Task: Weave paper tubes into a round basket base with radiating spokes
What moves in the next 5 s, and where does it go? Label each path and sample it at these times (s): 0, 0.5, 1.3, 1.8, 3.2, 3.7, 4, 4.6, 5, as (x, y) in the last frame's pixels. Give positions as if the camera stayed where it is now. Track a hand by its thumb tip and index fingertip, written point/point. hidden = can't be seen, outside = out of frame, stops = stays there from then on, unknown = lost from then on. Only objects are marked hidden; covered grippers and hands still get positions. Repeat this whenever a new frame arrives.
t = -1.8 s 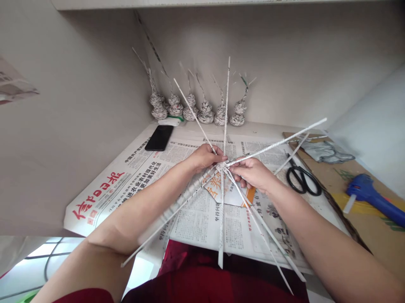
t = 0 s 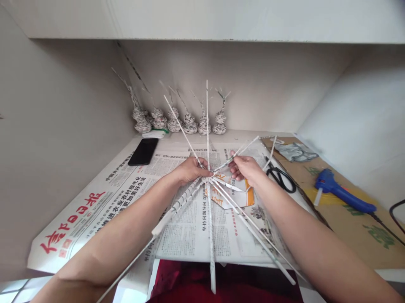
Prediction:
woven paper-tube basket base with radiating spokes: (209, 178) (206, 175) (210, 169) (210, 170) (207, 162) (211, 167) stops
left hand: (216, 175)/(209, 171) (212, 171)/(209, 167) (214, 165)/(210, 162) (211, 166)/(209, 163) (210, 155)/(208, 154) (215, 158)/(211, 160) stops
right hand: (229, 150)/(231, 163) (259, 137)/(259, 127) (217, 160)/(220, 166) (216, 167)/(218, 170) (214, 163)/(215, 160) (214, 163)/(216, 168) (213, 164)/(216, 171) (215, 165)/(215, 167) (214, 166)/(216, 172)

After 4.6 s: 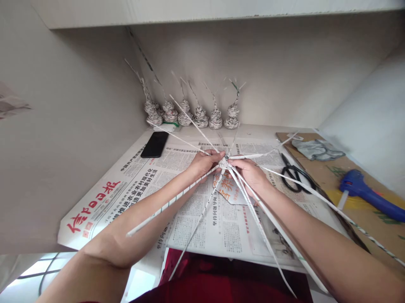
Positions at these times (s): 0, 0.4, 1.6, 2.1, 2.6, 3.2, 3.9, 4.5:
woven paper-tube basket base with radiating spokes: (224, 163) (223, 165) (225, 176) (225, 170) (224, 168) (222, 167) (221, 165) (219, 164)
left hand: (227, 153)/(220, 157) (227, 154)/(220, 156) (231, 170)/(226, 169) (231, 164)/(222, 165) (229, 160)/(221, 162) (227, 160)/(219, 159) (225, 157)/(218, 158) (224, 156)/(216, 157)
right hand: (227, 160)/(227, 162) (226, 161)/(227, 168) (227, 171)/(227, 173) (230, 157)/(232, 171) (230, 153)/(231, 167) (225, 160)/(227, 166) stops

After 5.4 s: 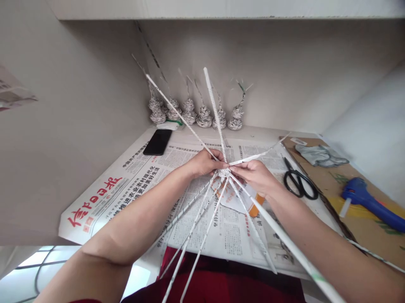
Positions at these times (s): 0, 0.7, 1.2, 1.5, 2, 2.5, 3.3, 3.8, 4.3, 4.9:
left hand: (232, 167)/(224, 166) (227, 163)/(222, 163) (225, 161)/(221, 162) (225, 163)/(221, 163) (226, 161)/(221, 162) (227, 159)/(221, 159) (231, 161)/(223, 160) (228, 164)/(224, 161) (232, 168)/(224, 163) (227, 165)/(224, 162)
right hand: (228, 168)/(228, 171) (225, 167)/(224, 167) (225, 169)/(223, 168) (226, 172)/(223, 168) (219, 178)/(221, 167) (229, 163)/(228, 167) (226, 166)/(229, 166) (227, 162)/(231, 169) (227, 164)/(232, 168) (229, 168)/(229, 166)

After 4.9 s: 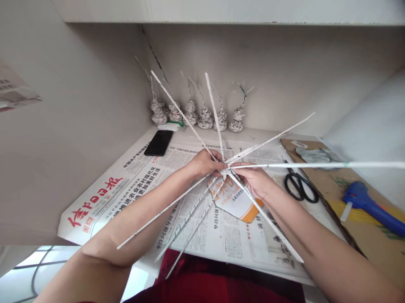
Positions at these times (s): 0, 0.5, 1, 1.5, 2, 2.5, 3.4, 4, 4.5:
right hand: (230, 170)/(230, 168) (230, 169)/(228, 168) (231, 163)/(231, 163) (232, 166)/(230, 166) (232, 170)/(227, 170) (233, 172)/(224, 169) (233, 170)/(225, 167) (233, 165)/(233, 164) (234, 162)/(235, 163)

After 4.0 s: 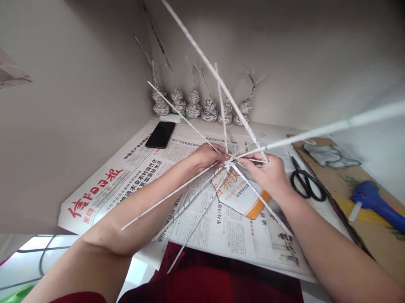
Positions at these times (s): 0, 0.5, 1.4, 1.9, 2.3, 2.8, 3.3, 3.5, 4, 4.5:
woven paper-tube basket base with radiating spokes: (228, 163) (233, 169) (230, 169) (230, 166) (227, 164) (226, 166) (227, 166) (227, 164) (224, 159) (214, 152)
left hand: (232, 159)/(229, 154) (237, 163)/(233, 163) (237, 165)/(228, 163) (234, 166)/(231, 162) (231, 158)/(228, 158) (231, 160)/(227, 159) (233, 162)/(229, 157) (230, 160)/(228, 155) (229, 154)/(224, 148) (219, 148)/(215, 143)
right hand: (239, 160)/(239, 158) (240, 156)/(240, 158) (239, 164)/(236, 167) (238, 167)/(233, 167) (238, 168)/(231, 167) (237, 171)/(231, 167) (234, 171)/(233, 169) (234, 170)/(236, 168) (255, 156)/(253, 162) (242, 173)/(238, 179)

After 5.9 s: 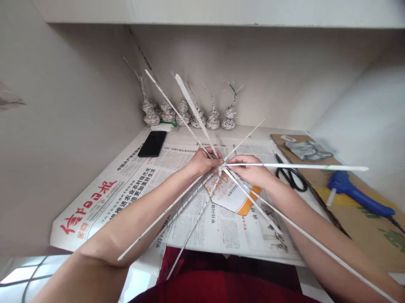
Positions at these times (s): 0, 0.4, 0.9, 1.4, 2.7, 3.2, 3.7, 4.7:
woven paper-tube basket base with radiating spokes: (222, 167) (224, 170) (223, 171) (222, 170) (217, 171) (216, 169) (212, 165) (219, 163)
left hand: (227, 163)/(221, 158) (227, 167)/(225, 162) (228, 167)/(224, 163) (226, 165)/(224, 162) (219, 168)/(219, 164) (218, 166)/(218, 163) (216, 161)/(216, 157) (221, 161)/(221, 156)
right hand: (227, 166)/(227, 167) (227, 168)/(227, 169) (225, 170)/(227, 168) (225, 167)/(226, 167) (280, 145)/(275, 140) unknown

